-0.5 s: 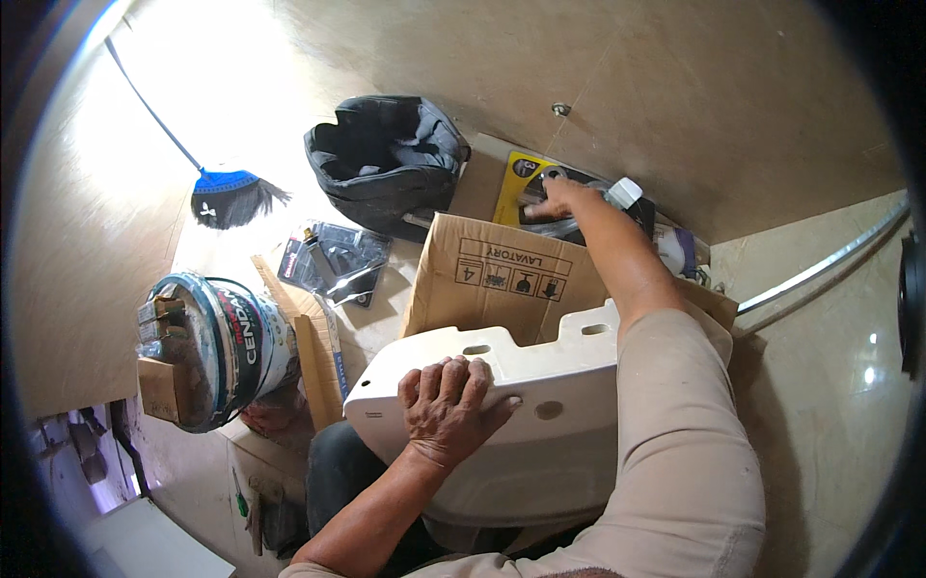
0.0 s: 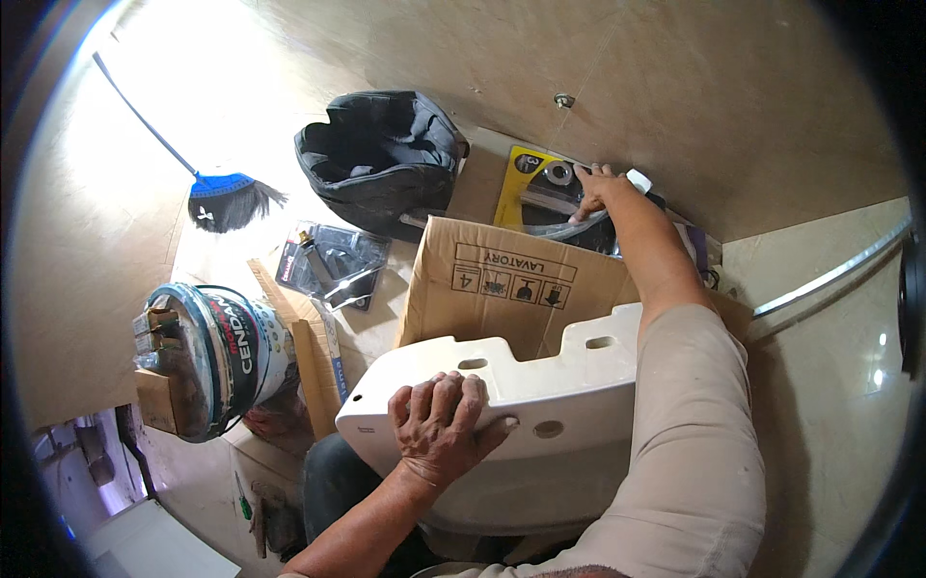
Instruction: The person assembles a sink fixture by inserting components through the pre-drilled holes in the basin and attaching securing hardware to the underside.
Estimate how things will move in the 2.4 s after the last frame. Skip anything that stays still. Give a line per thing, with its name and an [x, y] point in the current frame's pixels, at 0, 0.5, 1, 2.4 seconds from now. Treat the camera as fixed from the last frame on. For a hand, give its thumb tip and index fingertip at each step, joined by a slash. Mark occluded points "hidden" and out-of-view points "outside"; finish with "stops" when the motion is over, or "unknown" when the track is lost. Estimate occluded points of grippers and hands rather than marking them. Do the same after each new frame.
left hand: [509, 421]/[475, 383] [511, 420]/[475, 385] [510, 422]/[476, 386] [530, 393]/[497, 358]
right hand: [575, 226]/[579, 163] [559, 185]/[583, 159] [563, 194]/[590, 162] unknown

